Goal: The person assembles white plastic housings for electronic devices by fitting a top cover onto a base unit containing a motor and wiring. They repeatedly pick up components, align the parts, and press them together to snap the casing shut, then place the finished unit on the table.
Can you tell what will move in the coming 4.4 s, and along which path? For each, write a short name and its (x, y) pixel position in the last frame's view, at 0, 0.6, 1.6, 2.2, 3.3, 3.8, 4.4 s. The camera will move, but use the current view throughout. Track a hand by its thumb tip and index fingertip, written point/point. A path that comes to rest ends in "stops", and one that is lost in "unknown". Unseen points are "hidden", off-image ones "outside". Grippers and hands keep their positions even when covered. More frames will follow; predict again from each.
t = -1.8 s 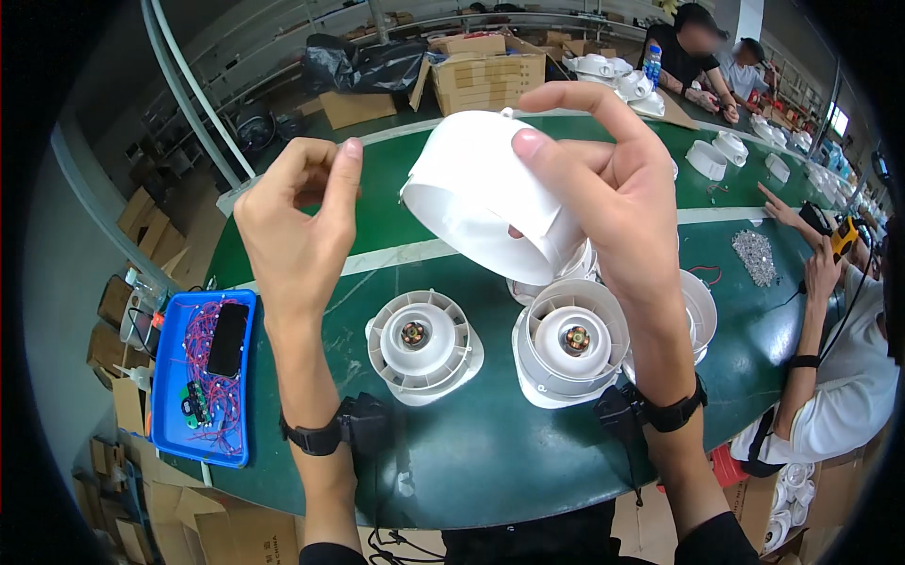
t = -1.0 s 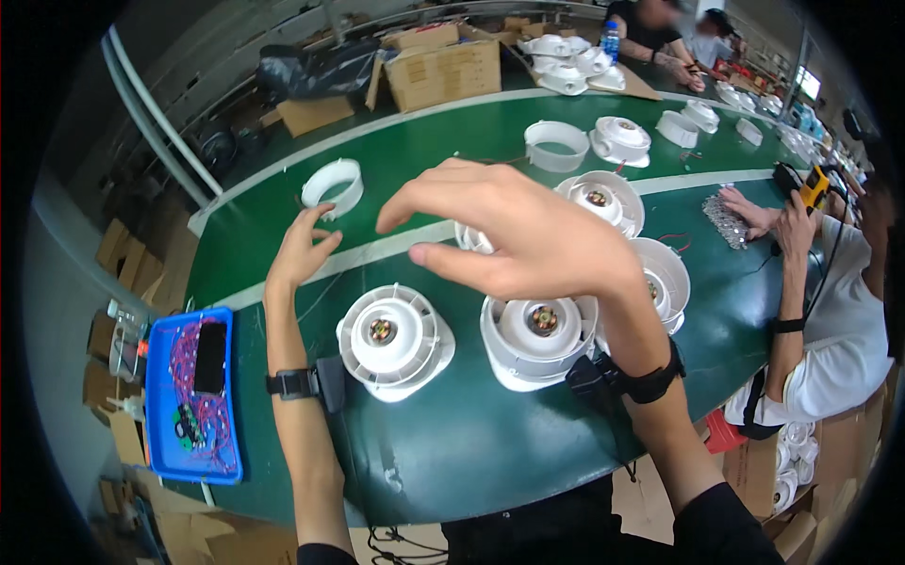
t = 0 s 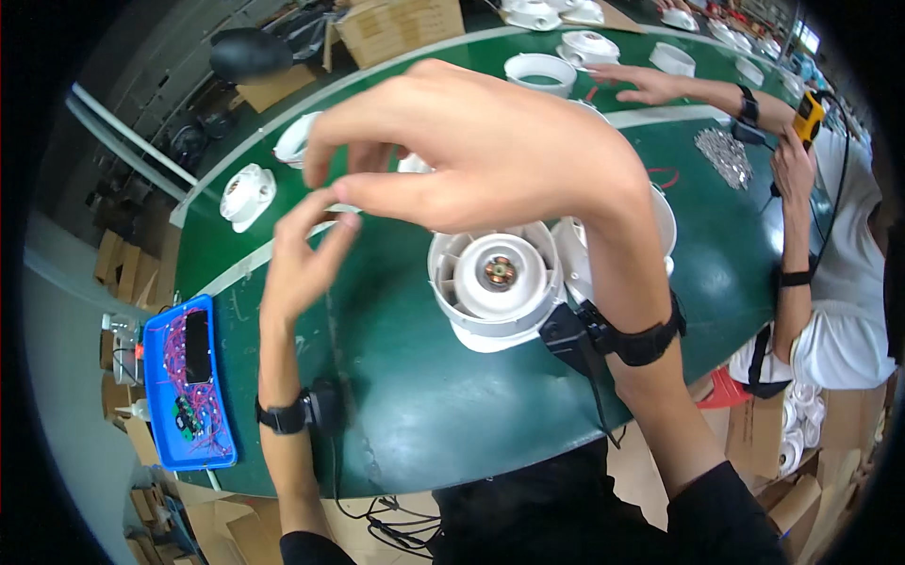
white plastic ring cover with red wire: (495, 275) (262, 272) (353, 196) (452, 100) (357, 321) stops
left hand: (351, 232)/(348, 204) (138, 199)/(179, 230) (189, 180)/(260, 118) (93, 267)/(196, 169) (260, 323)/(321, 269) (291, 352)/(296, 270) (308, 335)/(310, 267)
right hand: (370, 182)/(338, 174) (264, 181)/(286, 163) (293, 118)/(377, 169) (618, 324)/(623, 295) (366, 319)/(374, 294) (381, 360)/(387, 234) (376, 354)/(397, 244)

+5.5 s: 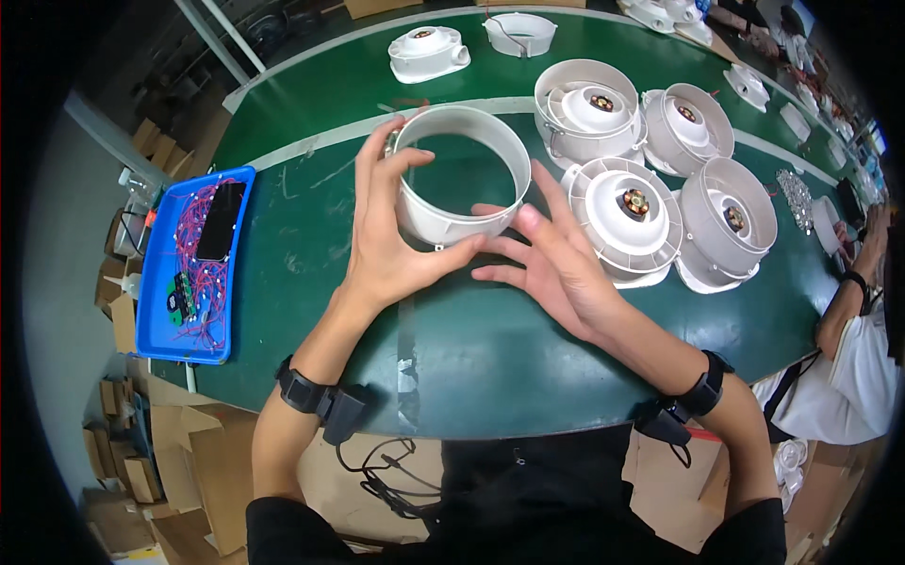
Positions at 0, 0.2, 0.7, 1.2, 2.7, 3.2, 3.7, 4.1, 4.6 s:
white plastic ring cover with red wire: (460, 177) (481, 203) (480, 214) (481, 196) (372, 12) stops
white motor base unit: (624, 218) (624, 218) (624, 218) (624, 218) (612, 217) (400, 88) (422, 39) (374, 53) (408, 38)
white plastic ring cover with red wire: (587, 103) (587, 103) (587, 103) (587, 103) (587, 103) (587, 103) (587, 103) (587, 103) (551, 88)
left hand: (476, 242)/(432, 149) (486, 262)/(442, 152) (437, 207)/(432, 138) (396, 174)/(422, 142) (514, 267)/(505, 222) (378, 117)/(354, 114) (400, 63)/(394, 65) (356, 69)/(346, 68) (473, 98)/(468, 88)
right hand: (535, 199)/(512, 177) (532, 203)/(503, 211) (540, 192)/(498, 217) (504, 228)/(522, 179) (484, 381)/(485, 379) (479, 372)/(472, 376) (477, 368)/(469, 377) (475, 356)/(463, 369) (500, 228)/(490, 234)

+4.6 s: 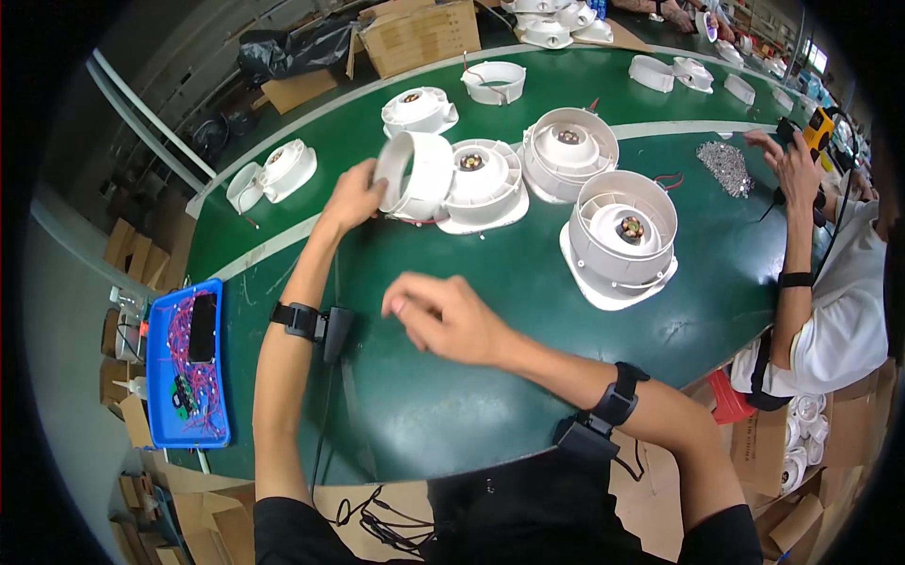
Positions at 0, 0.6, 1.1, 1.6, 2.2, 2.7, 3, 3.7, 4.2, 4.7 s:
white plastic ring cover with red wire: (414, 175) (324, 235) (291, 229) (269, 227) (278, 226) (307, 237) (312, 237) (278, 227) (276, 229) (261, 228)
white motor base unit: (481, 184) (461, 187) (453, 186) (426, 184) (399, 242) (413, 239) (421, 244) (411, 270) (414, 276) (406, 285)
left hand: (384, 181)/(380, 171) (343, 235)/(338, 217) (303, 228)/(308, 215) (278, 229)/(285, 218) (303, 224)/(320, 209) (315, 228)/(328, 218) (326, 229)/(329, 215) (279, 218)/(307, 232) (285, 219)/(310, 230) (264, 222)/(285, 217)
right hand: (400, 308)/(396, 313) (428, 240)/(420, 200) (439, 222)/(432, 208) (434, 203)/(437, 198) (450, 207)/(448, 235) (447, 192)/(446, 173) (439, 231)/(432, 191) (440, 246)/(413, 201) (431, 248)/(419, 210) (422, 252)/(409, 206)

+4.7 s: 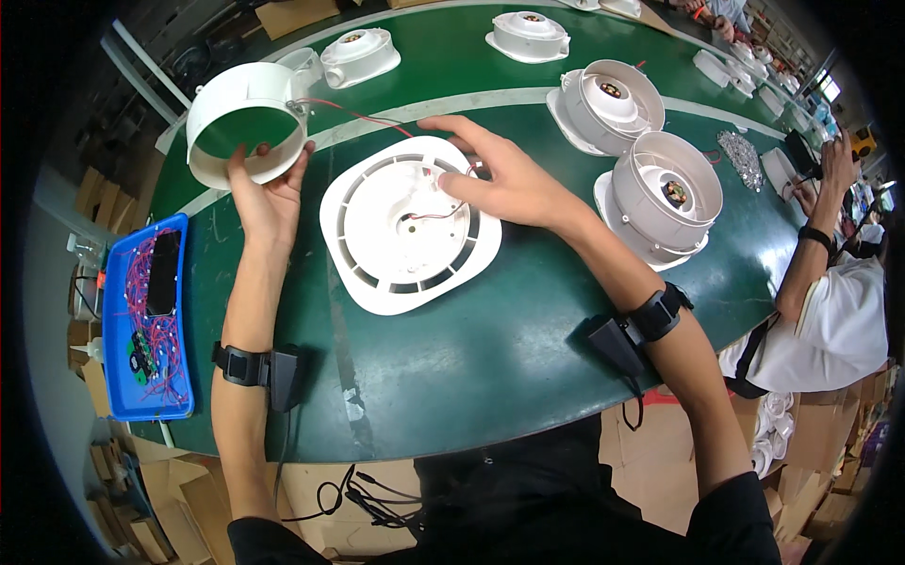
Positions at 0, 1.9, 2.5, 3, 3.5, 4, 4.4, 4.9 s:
white plastic ring cover with red wire: (247, 126) (338, 189) (410, 175) (409, 186) (390, 185) (412, 193) (408, 193) (413, 160)
white motor base unit: (410, 223) (490, 109) stops
left hand: (243, 142)/(267, 139) (310, 170)/(325, 167) (372, 183)/(365, 140) (337, 153)/(381, 137) (346, 198)/(331, 127) (340, 176)/(371, 135) (327, 158)/(368, 137) (383, 190)/(354, 124)
right hand: (442, 183)/(428, 130) (391, 174)/(384, 183) (477, 169)/(442, 176) (431, 192)/(440, 215) (461, 130)/(432, 127) (461, 141)/(423, 143) (459, 143)/(433, 137) (470, 126)/(439, 128)

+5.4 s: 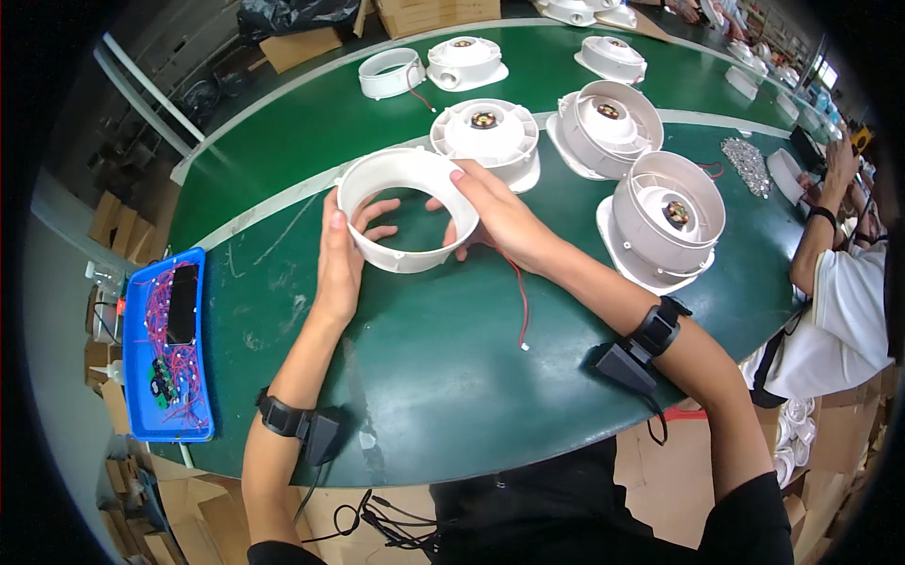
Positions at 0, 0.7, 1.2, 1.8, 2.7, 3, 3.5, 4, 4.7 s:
white plastic ring cover with red wire: (407, 209) (408, 203) (411, 208) (412, 177) (411, 209) (412, 209) (405, 210) (403, 188) (395, 204)
left hand: (332, 208)/(363, 174) (331, 199)/(383, 179) (330, 194)/(388, 184) (377, 234)/(356, 167) (350, 209)/(359, 169) (350, 210)/(363, 170) (395, 240)/(354, 169) (321, 202)/(354, 170) (380, 239)/(348, 192)
right hand: (455, 173)/(435, 171) (466, 165)/(440, 165) (440, 206)/(433, 158) (452, 199)/(448, 133) (429, 216)/(436, 158) (431, 216)/(435, 158) (448, 186)/(435, 155) (454, 186)/(437, 149) (445, 201)/(440, 157)

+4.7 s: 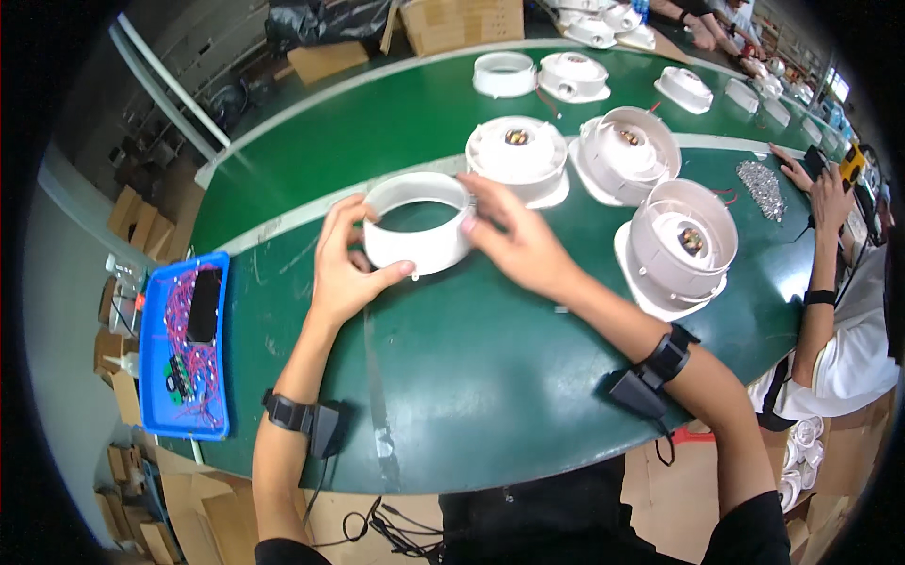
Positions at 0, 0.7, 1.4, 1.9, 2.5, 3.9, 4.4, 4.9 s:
white plastic ring cover with red wire: (417, 223) (257, 143) stops
white plastic ring cover with red wire: (684, 236) (684, 236) (684, 236) (684, 236) (684, 236) (490, 102) (394, 175) (436, 186)
left hand: (402, 257)/(372, 211) (436, 189)/(437, 155) (381, 164)/(376, 155) (387, 172)/(389, 167) (633, 276)/(661, 240) (469, 159)/(459, 168) (397, 214)/(379, 225) (409, 224)/(420, 220)
right hand: (466, 224)/(461, 181) (462, 256)/(449, 256) (466, 258)/(452, 260) (458, 264)/(451, 263) (453, 268)/(462, 255) (434, 337)/(438, 336) (441, 251)/(431, 222) (455, 223)/(434, 208)

